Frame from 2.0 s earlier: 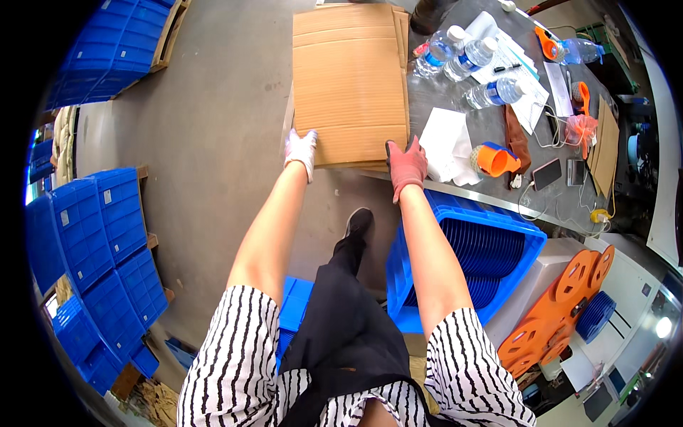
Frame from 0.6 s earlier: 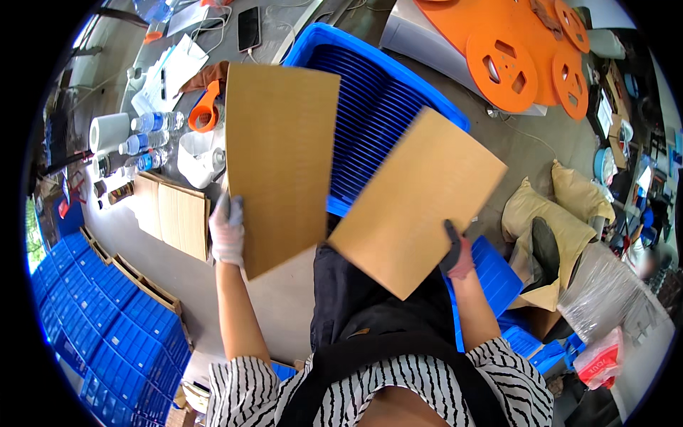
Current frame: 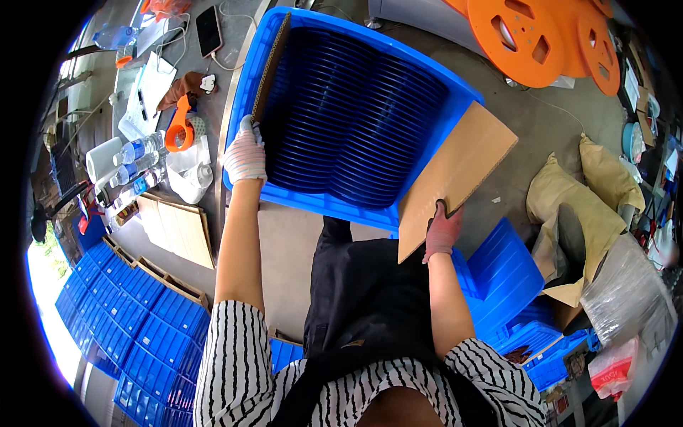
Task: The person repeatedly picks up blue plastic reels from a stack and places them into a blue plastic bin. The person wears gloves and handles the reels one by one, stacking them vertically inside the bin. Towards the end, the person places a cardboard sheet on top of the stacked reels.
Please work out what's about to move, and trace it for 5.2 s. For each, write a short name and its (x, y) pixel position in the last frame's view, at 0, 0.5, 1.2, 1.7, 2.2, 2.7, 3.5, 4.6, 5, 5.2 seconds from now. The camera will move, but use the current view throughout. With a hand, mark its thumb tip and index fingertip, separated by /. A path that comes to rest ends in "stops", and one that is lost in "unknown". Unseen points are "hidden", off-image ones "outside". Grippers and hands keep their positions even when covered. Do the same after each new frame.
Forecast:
brown cardboard sheet: (271, 69) (258, 68) (264, 74) (252, 135) (252, 135) (252, 135) (252, 135) hidden hidden hidden
brown cardboard sheet: (454, 179) (441, 158) (429, 153) (428, 163) stops
left hand: (252, 135)/(246, 122) (257, 99)/(249, 96) (272, 105)/(267, 96) (231, 180)/(212, 182) (230, 181)/(214, 183) (230, 178)/(215, 181) (234, 178)/(219, 178) stops
right hand: (441, 197)/(457, 192) (435, 171)/(448, 169) (423, 159)/(436, 151) (430, 78)/(420, 67) (425, 74)/(420, 64) (423, 77)/(409, 75) (413, 88)/(404, 80) (402, 98)/(393, 92) (400, 103)/(388, 102) (395, 109)/(386, 103)

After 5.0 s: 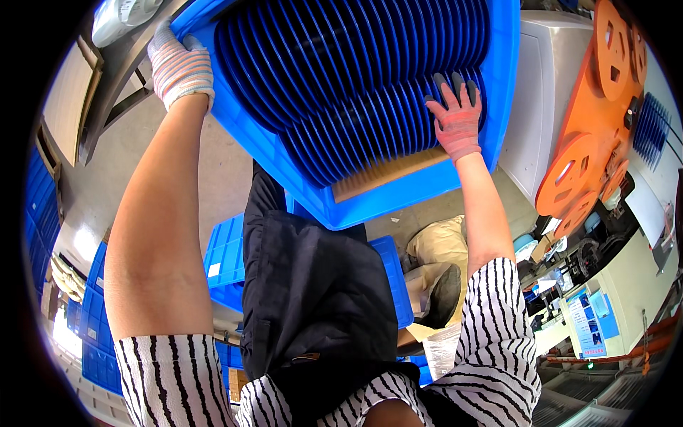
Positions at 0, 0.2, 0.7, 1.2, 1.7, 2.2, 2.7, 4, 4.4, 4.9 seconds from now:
left hand: (187, 30)/(168, 20) (187, 29)/(167, 21) (187, 29)/(167, 19) (187, 31)/(167, 20) (186, 31)/(167, 21) (187, 30)/(167, 19) (187, 30)/(169, 19) (179, 42)/(166, 16) unknown
right hand: (437, 115)/(430, 103) (430, 116)/(429, 103) (422, 111)/(415, 109) (413, 117)/(413, 108) (406, 121)/(403, 116) (397, 123)/(397, 117) (386, 130)/(386, 121) (361, 144)/(358, 136) (353, 147)/(349, 137) (341, 155)/(341, 143)

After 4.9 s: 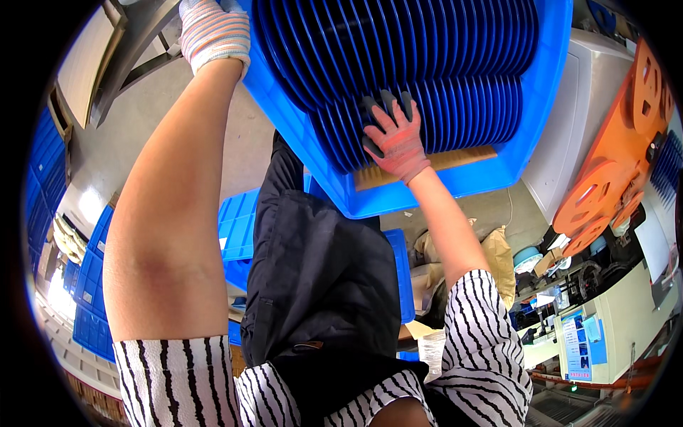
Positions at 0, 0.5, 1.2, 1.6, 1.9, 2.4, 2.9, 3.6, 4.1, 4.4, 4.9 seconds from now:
left hand: (217, 9)/outside (219, 6)/outside (216, 4)/outside (218, 1)/outside outside (244, 20)/outside unknown
right hand: (369, 143)/(371, 132) (362, 148)/(356, 139) (344, 150)/(336, 143) (332, 151)/(332, 141) (335, 149)/(337, 127) (182, 96)/(172, 45) unknown

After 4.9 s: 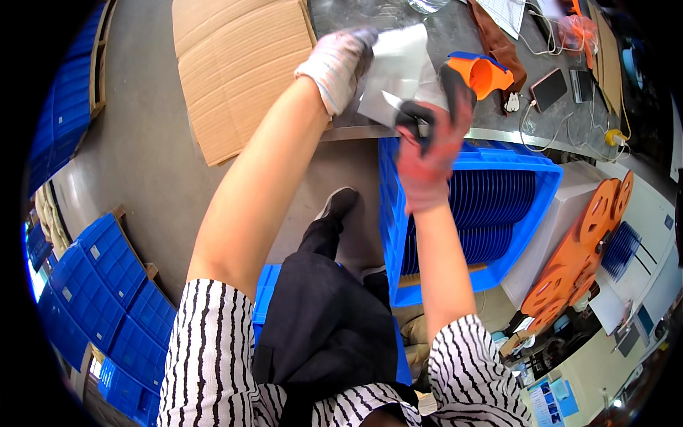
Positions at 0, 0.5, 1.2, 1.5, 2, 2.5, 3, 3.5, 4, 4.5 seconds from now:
blue plastic bin of reels: (470, 217) (470, 217) (470, 217) (470, 217) (470, 217) (470, 217) (470, 217) (470, 217) (443, 221) (435, 220)
white label backing sheet: (399, 73) (400, 91) stops
small white barcode label: (395, 102) (388, 239) (358, 228) (404, 185) (424, 182) (427, 178) (423, 181) hidden hidden hidden
left hand: (364, 33)/(366, 40) (380, 258)/(378, 229) (347, 231)/(351, 224) (395, 187)/(399, 182) (412, 185)/(414, 178) (411, 186)/(414, 176) (406, 180)/(391, 170) (403, 166)/(396, 148) (410, 177)/(404, 161) (368, 195)/(360, 182)
right hand: (409, 123)/(421, 108) (404, 237)/(389, 217) (400, 249)/(429, 228) (393, 239)/(428, 230) (389, 242)/(427, 232) (389, 241)/(430, 231) (388, 239)/(421, 237) (382, 238)/(406, 226) (378, 262)/(391, 249) (475, 295)/(472, 287)

